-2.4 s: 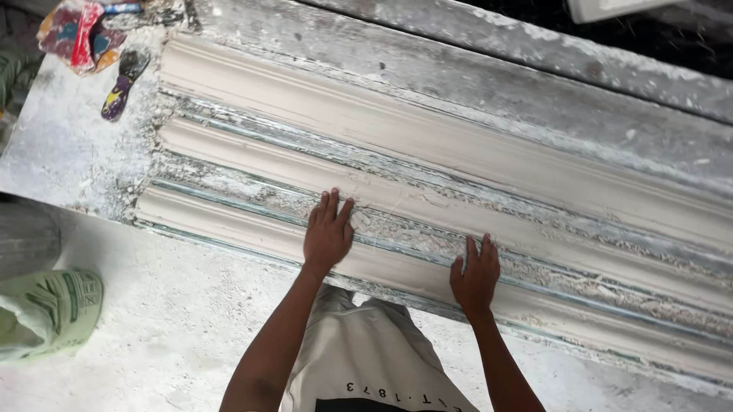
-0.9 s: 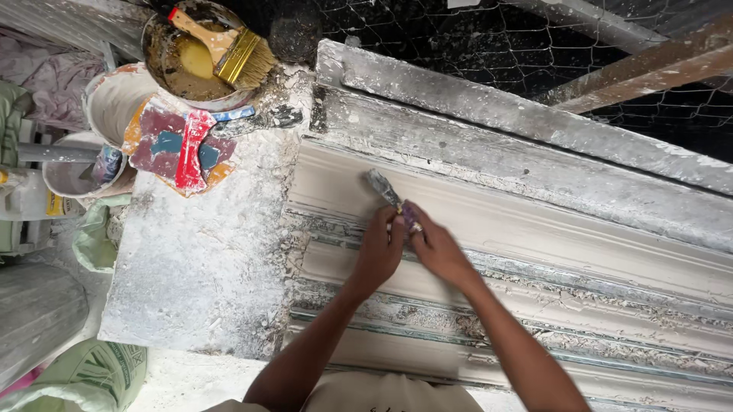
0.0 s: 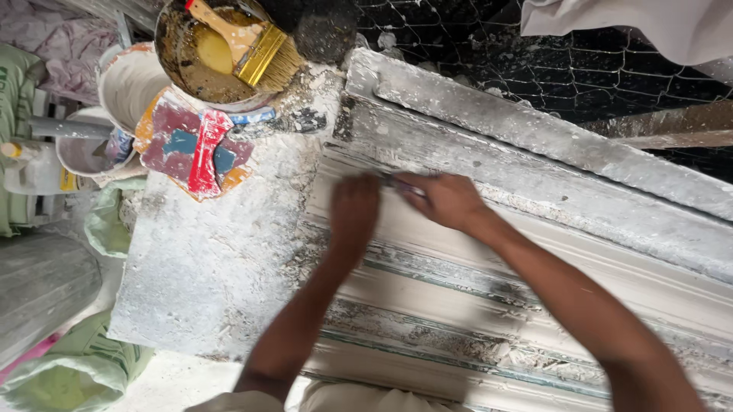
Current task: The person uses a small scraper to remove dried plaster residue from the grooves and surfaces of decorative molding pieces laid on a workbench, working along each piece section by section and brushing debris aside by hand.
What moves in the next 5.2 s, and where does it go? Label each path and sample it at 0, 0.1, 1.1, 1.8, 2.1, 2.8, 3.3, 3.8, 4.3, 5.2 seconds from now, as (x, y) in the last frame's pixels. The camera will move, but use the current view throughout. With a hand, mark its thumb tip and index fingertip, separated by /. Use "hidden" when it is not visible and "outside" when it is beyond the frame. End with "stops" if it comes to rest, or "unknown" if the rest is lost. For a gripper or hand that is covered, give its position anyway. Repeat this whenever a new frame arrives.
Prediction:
small purple-handled scraper: (395, 183) (417, 190) (411, 195) (410, 184) (601, 248) (731, 299) (634, 251) (699, 280) (726, 285) outside
left hand: (370, 191)/(370, 178) (393, 194)/(393, 186) (362, 189)/(375, 177) (364, 163)/(392, 169) (524, 213)/(519, 211) (628, 237)/(623, 234) (570, 226)/(573, 221) (614, 250)/(629, 238) (633, 252)/(647, 246) (676, 251)/(684, 244)
right hand: (403, 195)/(396, 173) (428, 204)/(419, 183) (571, 298)/(594, 286) (558, 300)/(585, 287) (556, 301)/(585, 287) (532, 292)/(564, 274) (712, 332)/outside (704, 335)/outside (700, 336)/(729, 327) outside

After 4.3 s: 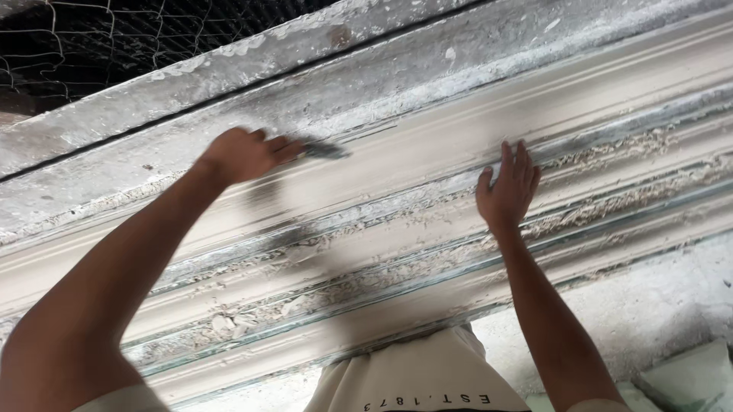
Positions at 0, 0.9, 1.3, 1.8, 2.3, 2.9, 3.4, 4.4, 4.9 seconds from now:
small purple-handled scraper: (307, 148) (393, 108) (358, 131) (385, 130) (432, 110) (479, 95) (480, 91) (603, 57) (576, 67)
left hand: (294, 156)/(318, 137) (366, 116)/(379, 101) (340, 140)/(361, 118) (366, 136)/(390, 117) (412, 116)/(436, 101) (459, 105)/(483, 89) (446, 97)/(468, 80) (568, 69)/(584, 56) (556, 77)/(567, 68)
right hand: (489, 170)/(507, 141) (613, 125)/(631, 92) (619, 123)/(636, 91) (619, 131)/(634, 99) (612, 138)/(629, 104) (703, 106)/(723, 73) outside outside outside

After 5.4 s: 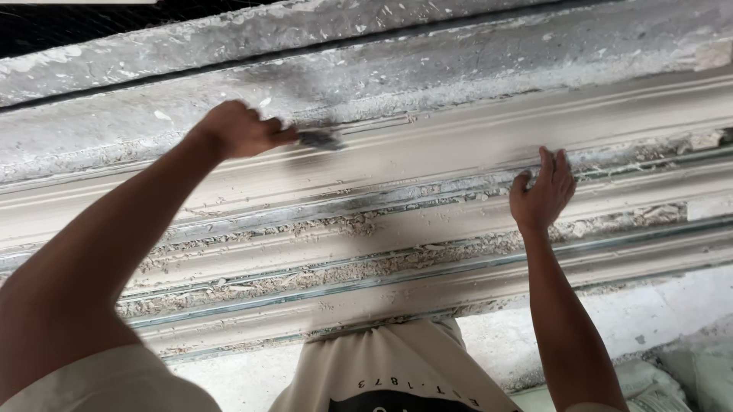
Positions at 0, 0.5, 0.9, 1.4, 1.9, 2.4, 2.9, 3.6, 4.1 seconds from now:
small purple-handled scraper: (302, 137) (305, 136) (373, 120) (444, 109) (423, 109) (389, 113) (403, 111) (398, 124) (448, 117)
left hand: (259, 133)/(285, 128) (298, 154)/(306, 133) (341, 126)/(367, 119) (428, 111)/(435, 105) (400, 107)/(414, 97) (354, 114)/(367, 108) (368, 109)/(374, 104) (398, 128)/(415, 112) (435, 118)/(451, 106)
right hand: (526, 173)/(543, 146) (524, 170)/(544, 143) (523, 171)/(541, 144) (511, 172)/(533, 146) (496, 184)/(516, 153) (639, 141)/(669, 113) (648, 142)/(679, 111) (640, 147)/(675, 116) (640, 151)/(672, 122)

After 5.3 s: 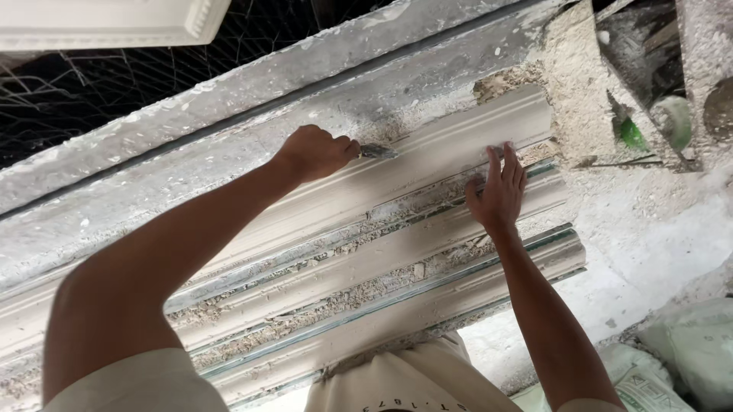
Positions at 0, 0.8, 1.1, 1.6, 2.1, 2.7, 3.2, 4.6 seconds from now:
small purple-handled scraper: (361, 150) (391, 141) (412, 127) (450, 118) (480, 102) (434, 109) (476, 86) (350, 325)
left hand: (358, 153)/(363, 142) (382, 140)/(391, 131) (395, 133)/(406, 121) (436, 117)/(438, 109) (458, 109)/(457, 99) (410, 117)/(418, 105) (454, 93)/(464, 83) (370, 338)/(354, 339)
right hand: (477, 179)/(492, 148) (474, 182)/(491, 152) (473, 182)/(489, 151) (467, 184)/(486, 155) (457, 182)/(478, 151) (465, 178)/(478, 144) (517, 158)/(533, 126) (486, 176)/(478, 167)

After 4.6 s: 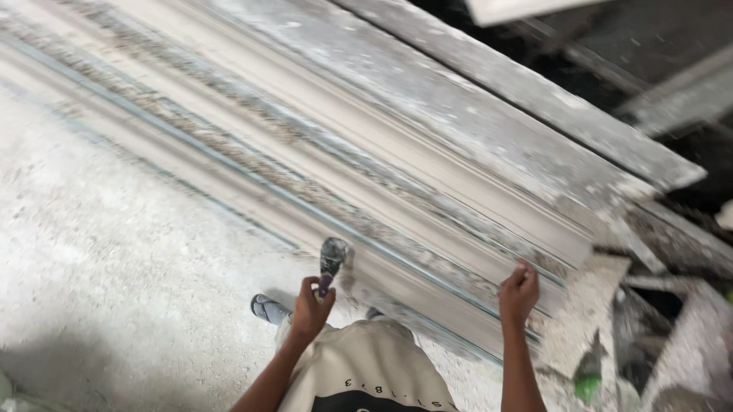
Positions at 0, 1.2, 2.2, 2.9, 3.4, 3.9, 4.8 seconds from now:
small purple-handled scraper: (329, 267) (3, 159) outside outside outside outside outside
left hand: (332, 289)/(318, 280) (6, 160)/(7, 156) outside outside outside outside outside
right hand: (519, 265)/(516, 258) (127, 58)/(130, 61) outside outside outside stops

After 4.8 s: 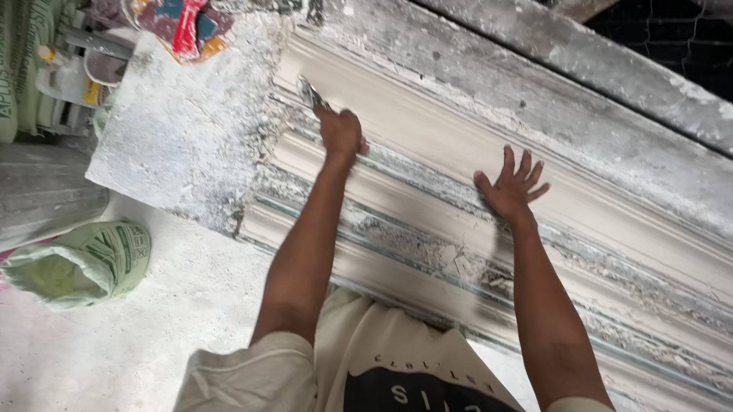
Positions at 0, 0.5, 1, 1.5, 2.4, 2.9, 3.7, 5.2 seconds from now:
small purple-handled scraper: (318, 103) (360, 213) (316, 137) (283, 94) (305, 104) (332, 116) (387, 153) (381, 142)
left hand: (348, 116)/(320, 110) (360, 237)/(352, 219) (304, 158)/(317, 149) (270, 107)/(283, 109) (284, 115)/(297, 117) (297, 119)/(309, 123) (355, 149)/(367, 153) (353, 147)/(363, 147)
right hand: (472, 174)/(507, 147) (469, 165)/(502, 136) (473, 264)/(501, 250) (450, 264)/(475, 252) stops

